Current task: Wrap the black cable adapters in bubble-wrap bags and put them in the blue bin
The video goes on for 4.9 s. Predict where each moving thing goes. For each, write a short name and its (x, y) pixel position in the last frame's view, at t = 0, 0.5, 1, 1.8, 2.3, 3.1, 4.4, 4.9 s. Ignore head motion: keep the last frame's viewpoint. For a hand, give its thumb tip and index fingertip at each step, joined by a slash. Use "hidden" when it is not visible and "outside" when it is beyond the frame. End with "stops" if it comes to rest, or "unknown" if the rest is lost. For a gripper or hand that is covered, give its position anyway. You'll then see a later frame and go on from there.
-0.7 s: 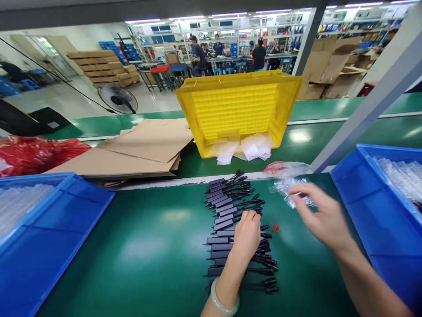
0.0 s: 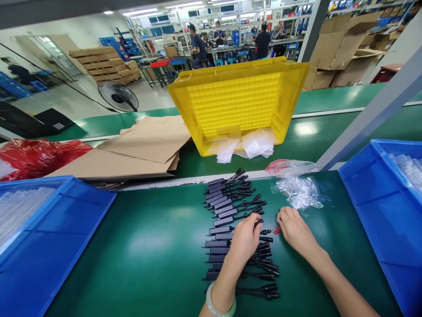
left hand: (259, 224)/(263, 221) (264, 228)/(268, 220) (262, 227)/(267, 226) (262, 225)/(263, 222) (263, 227)/(269, 225) (260, 226)/(265, 227) (260, 207)/(268, 209) (263, 199)/(266, 197)
right hand: (280, 218)/(278, 223) (270, 220)/(269, 225) (269, 224)/(266, 227) (278, 227)/(277, 231) (272, 221)/(270, 226) (267, 227)/(262, 226) (280, 205)/(277, 206) (271, 199)/(269, 198)

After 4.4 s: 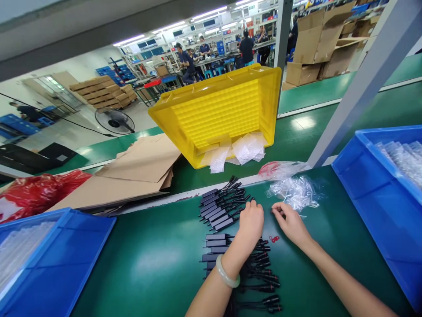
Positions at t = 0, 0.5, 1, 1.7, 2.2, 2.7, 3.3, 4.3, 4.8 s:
black cable adapter: (233, 220) (230, 220) (231, 221) (230, 225) stops
black cable adapter: (228, 216) (228, 216) (228, 216) (228, 216) (228, 216) (228, 220) (228, 220) (227, 224) (227, 225)
left hand: (255, 213)/(263, 214) (255, 206)/(259, 203) (259, 213)/(262, 206) (258, 215)/(262, 211) (259, 219)/(259, 217) (257, 216)/(258, 213) (253, 212)/(258, 211) (252, 215)/(257, 214) (247, 210)/(250, 206)
right hand: (274, 210)/(272, 211) (263, 205)/(262, 203) (265, 207)/(263, 204) (263, 211)/(259, 211) (276, 214)/(274, 216) (279, 232)/(278, 239) (277, 223)/(273, 229) (259, 212)/(257, 216) (277, 217)/(277, 221)

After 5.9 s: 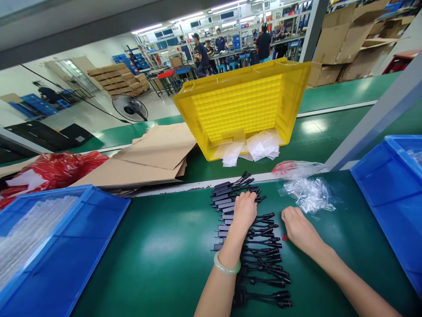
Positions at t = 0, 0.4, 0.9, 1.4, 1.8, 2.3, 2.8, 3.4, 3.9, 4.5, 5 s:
black cable adapter: (239, 208) (240, 211) (239, 211) (240, 216) hidden hidden hidden hidden hidden hidden hidden
black cable adapter: hidden hidden (237, 207) (235, 205) (241, 211) stops
left hand: (254, 203)/(257, 201) (261, 204)/(264, 202) (258, 203)/(263, 199) (254, 198)/(257, 193) (260, 209)/(259, 214) (269, 214)/(270, 212) (269, 217)/(271, 216) (269, 211)/(275, 209) (273, 219)/(274, 219) (271, 216)/(274, 210) (270, 217)/(276, 212)
right hand: (288, 218)/(284, 224) (268, 196)/(265, 196) (265, 199)/(261, 198) (276, 200)/(273, 202) (291, 227)/(290, 229) (283, 220)/(282, 225) (283, 219)/(281, 225) (276, 207)/(273, 207) (279, 209)/(275, 209) stops

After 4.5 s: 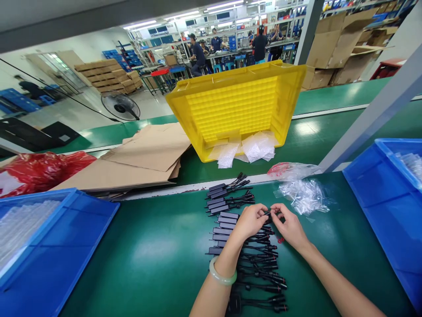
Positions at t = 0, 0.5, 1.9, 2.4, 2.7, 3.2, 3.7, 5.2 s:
black cable adapter: hidden (229, 207) (229, 207) (228, 208) (229, 208) (229, 209) (229, 209) (234, 215)
left hand: (267, 218)/(270, 213) (266, 219)/(272, 214) (267, 215)/(270, 214) (244, 201)/(247, 197) (244, 205)/(248, 202) (247, 207)/(249, 204) (253, 203)/(257, 198) (257, 210)/(257, 208)
right hand: (272, 212)/(270, 210) (273, 213)/(271, 211) (285, 235)/(283, 241) (281, 228)/(280, 228) (280, 227)/(276, 227) (278, 226)/(274, 233) (259, 195)/(258, 198) (283, 215)/(283, 219)

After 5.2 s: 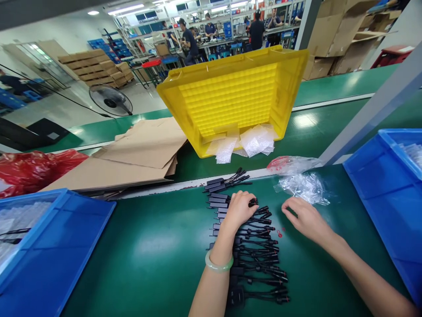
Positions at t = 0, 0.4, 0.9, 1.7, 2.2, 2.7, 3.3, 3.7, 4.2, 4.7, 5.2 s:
black cable adapter: hidden hidden hidden hidden hidden hidden (229, 196) (229, 196) (228, 196) (225, 187) (225, 188)
left hand: (257, 206)/(257, 203) (255, 204)/(257, 203) (257, 204)/(256, 203) (255, 201)/(259, 199) (256, 203)/(261, 201) (253, 202)/(257, 201) (259, 204)/(261, 204) (255, 206)/(258, 206) (253, 192)/(253, 188) (249, 185)/(251, 185) (248, 182)/(253, 181)
right hand: (284, 210)/(284, 214) (287, 226)/(286, 232) (275, 205)/(275, 207) (261, 196)/(261, 195) (261, 198)/(260, 199) (260, 202)/(257, 201) (276, 211)/(275, 215) (280, 225)/(281, 231) (282, 224)/(280, 233) (256, 180)/(256, 180) (255, 179)/(253, 178)

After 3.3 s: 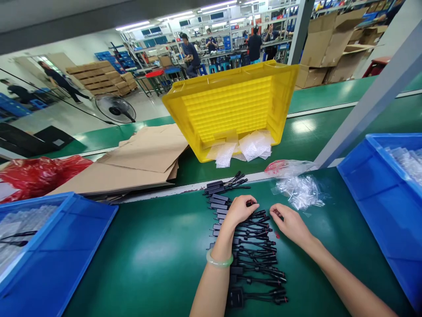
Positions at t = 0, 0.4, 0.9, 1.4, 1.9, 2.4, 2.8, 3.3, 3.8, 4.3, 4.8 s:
black cable adapter: (228, 198) (228, 198) (227, 198) (225, 190) (225, 191) (226, 194) (226, 204) stops
left hand: (257, 206)/(259, 206) (253, 208)/(256, 207) (250, 193)/(251, 191) (247, 187)/(249, 188) (246, 185)/(252, 184) (245, 186)/(248, 184) (247, 205)/(247, 204) (245, 195)/(245, 195) (241, 199)/(241, 202) (242, 201)/(242, 202) (245, 199)/(244, 203)
right hand: (273, 212)/(272, 216) (278, 226)/(278, 231) (279, 225)/(277, 234) (254, 182)/(254, 183) (252, 181)/(251, 181) (252, 183)/(250, 182) (256, 201)/(257, 201) (255, 198)/(254, 196) (254, 202)/(252, 200) (252, 198)/(250, 196) (252, 198)/(251, 198)

